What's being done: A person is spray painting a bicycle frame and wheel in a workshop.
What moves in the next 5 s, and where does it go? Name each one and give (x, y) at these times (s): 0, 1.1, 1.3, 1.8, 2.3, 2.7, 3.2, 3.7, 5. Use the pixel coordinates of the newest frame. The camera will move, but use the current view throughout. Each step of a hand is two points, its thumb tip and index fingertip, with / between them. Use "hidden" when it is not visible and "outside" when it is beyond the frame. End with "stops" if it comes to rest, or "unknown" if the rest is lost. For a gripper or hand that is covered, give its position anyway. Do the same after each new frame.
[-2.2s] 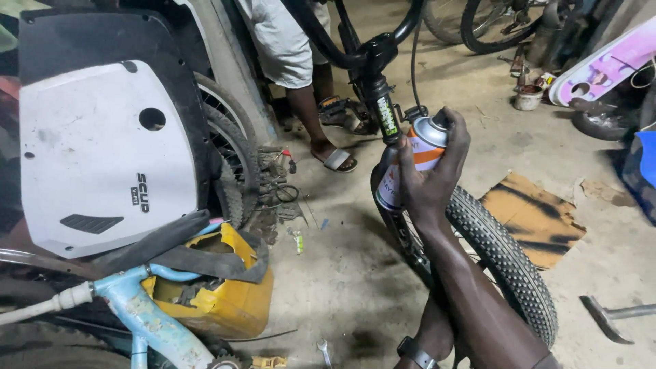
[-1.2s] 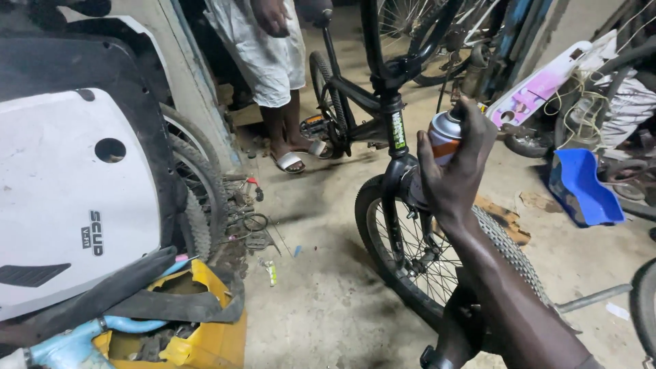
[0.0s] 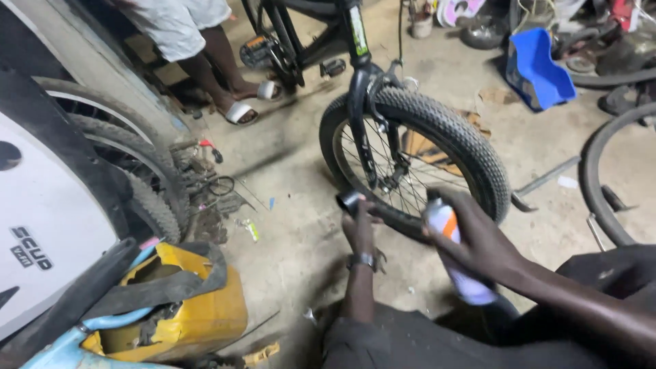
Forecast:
spray paint can: (457, 249) (407, 225) (400, 196) (399, 217) (401, 172) (397, 232) (392, 214) (393, 226) (391, 182)
black spray can cap: (351, 202) (334, 248) (333, 250) (332, 250) (334, 250) (337, 249) (332, 254) stops
left hand: (367, 201)/(365, 202) (343, 246)/(353, 248) (341, 246)/(351, 249) (342, 244)/(350, 249) (343, 245)/(351, 247) (345, 246)/(355, 251) (342, 249)/(351, 254) stops
right hand: (424, 234)/(431, 185) (389, 209)/(402, 179) (384, 180)/(400, 151) (384, 199)/(397, 173) (384, 156)/(406, 127) (380, 219)/(394, 193) (378, 200)/(395, 173) (380, 213)/(394, 189) (376, 165)/(396, 139)

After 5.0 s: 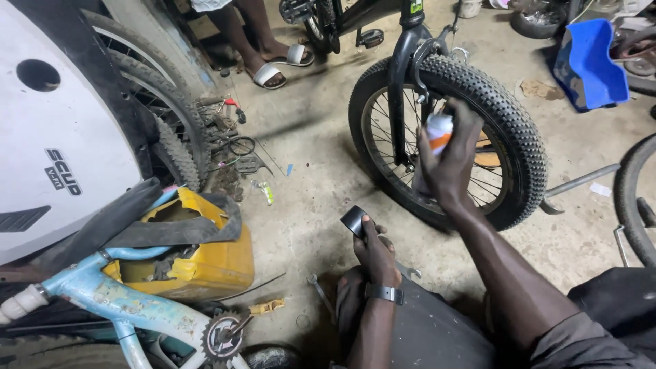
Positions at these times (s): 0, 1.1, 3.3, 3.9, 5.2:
spray paint can: (435, 152) (428, 152) (598, 211) (573, 148) (512, 71)
black spray can cap: (355, 220) (354, 218) hidden (363, 102) (334, 134)
black bicycle: (412, 41) (412, 41) (412, 41) (454, 42) (451, 45)
left hand: (366, 218)/(375, 225) (365, 215)/(377, 222) outside (387, 124)/(360, 109) (360, 152)/(331, 140)
right hand: (421, 132)/(450, 105) (409, 128)/(429, 90) (574, 175)/(575, 150) (552, 126)/(593, 76) (484, 59)/outside

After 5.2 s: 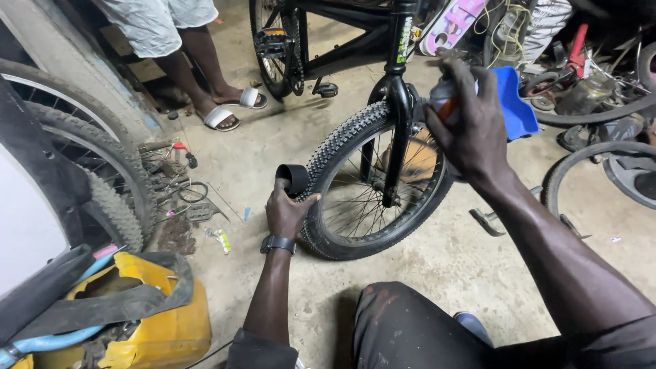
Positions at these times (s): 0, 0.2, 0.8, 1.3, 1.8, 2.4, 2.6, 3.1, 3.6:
spray paint can: (451, 123) (449, 183) (455, 111) (430, 242) (453, 201) (442, 230) (445, 235) (442, 247) (440, 243)
right hand: (426, 112)/(450, 61) (426, 170)/(444, 127) (432, 97)/(459, 42) (411, 234)/(426, 198) (434, 183)/(460, 150) (426, 216)/(450, 190) (426, 224)/(447, 195) (427, 239)/(445, 212) (425, 241)/(443, 217)

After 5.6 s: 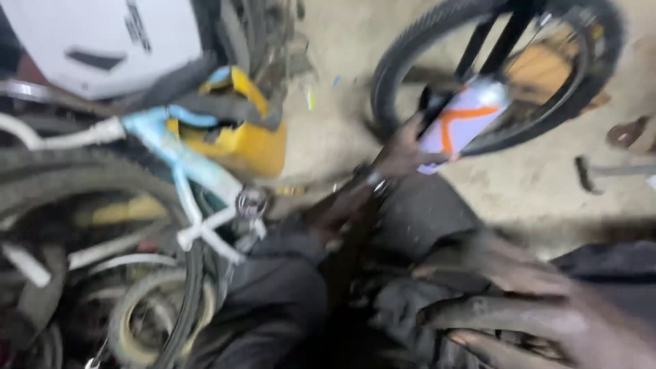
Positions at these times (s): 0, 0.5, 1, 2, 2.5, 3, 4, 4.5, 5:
spray paint can: (461, 121) (504, 130) (511, 107) (492, 114) (490, 115) (497, 120) (492, 109) (497, 103) (519, 93)
black spray can cap: (432, 103) (479, 111) (489, 80) hidden hidden hidden hidden hidden hidden
pink-purple banknote: hidden hidden (445, 249) (520, 161) (537, 162) (529, 172) (530, 150) (538, 142) (560, 134)
folded green banknotes: hidden hidden (486, 238) (623, 183) (567, 193) (588, 197) (639, 181) (636, 176) (647, 171)
left hand: (450, 157)/(435, 115) (484, 169)/(474, 116) (501, 149)/(486, 105) (517, 155)/(496, 134) (515, 141)/(500, 128) (515, 166)/(496, 137) (522, 145)/(491, 119) (534, 142)/(496, 114) (555, 133)/(520, 106)

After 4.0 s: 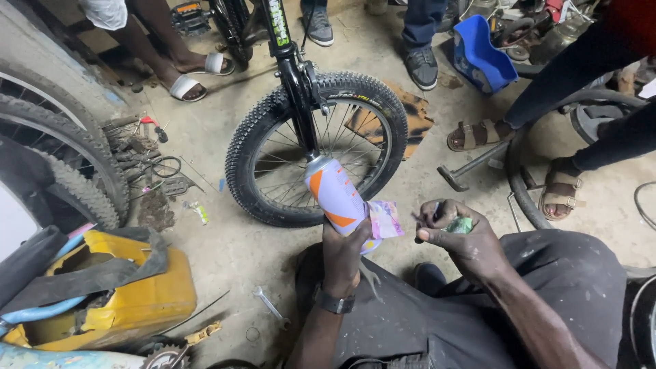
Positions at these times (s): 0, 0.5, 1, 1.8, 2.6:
spray paint can: (339, 199) (340, 194) (350, 183) (424, 156) (501, 139)
pink-purple banknote: (384, 219) (385, 213) (395, 202) (458, 193) outside
folded green banknotes: (458, 224) (455, 222) (459, 214) (501, 205) outside
left hand: (374, 222)/(345, 204) (380, 217)/(346, 200) (389, 207)/(358, 189) (455, 195)/(436, 178) (539, 176)/(523, 141)
right hand: (417, 233)/(436, 229) (427, 217)/(431, 217) (417, 224)/(435, 190) (450, 220)/(467, 213) outside

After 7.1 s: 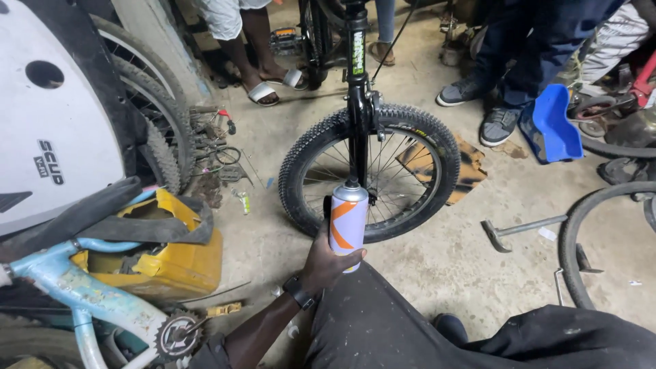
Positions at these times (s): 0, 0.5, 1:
spray paint can: (348, 223) (367, 236) (479, 259)
black spray can cap: (328, 208) (342, 217) (273, 190)
left hand: (367, 254)/(343, 226) (391, 264)/(360, 231) (307, 207)/(289, 206)

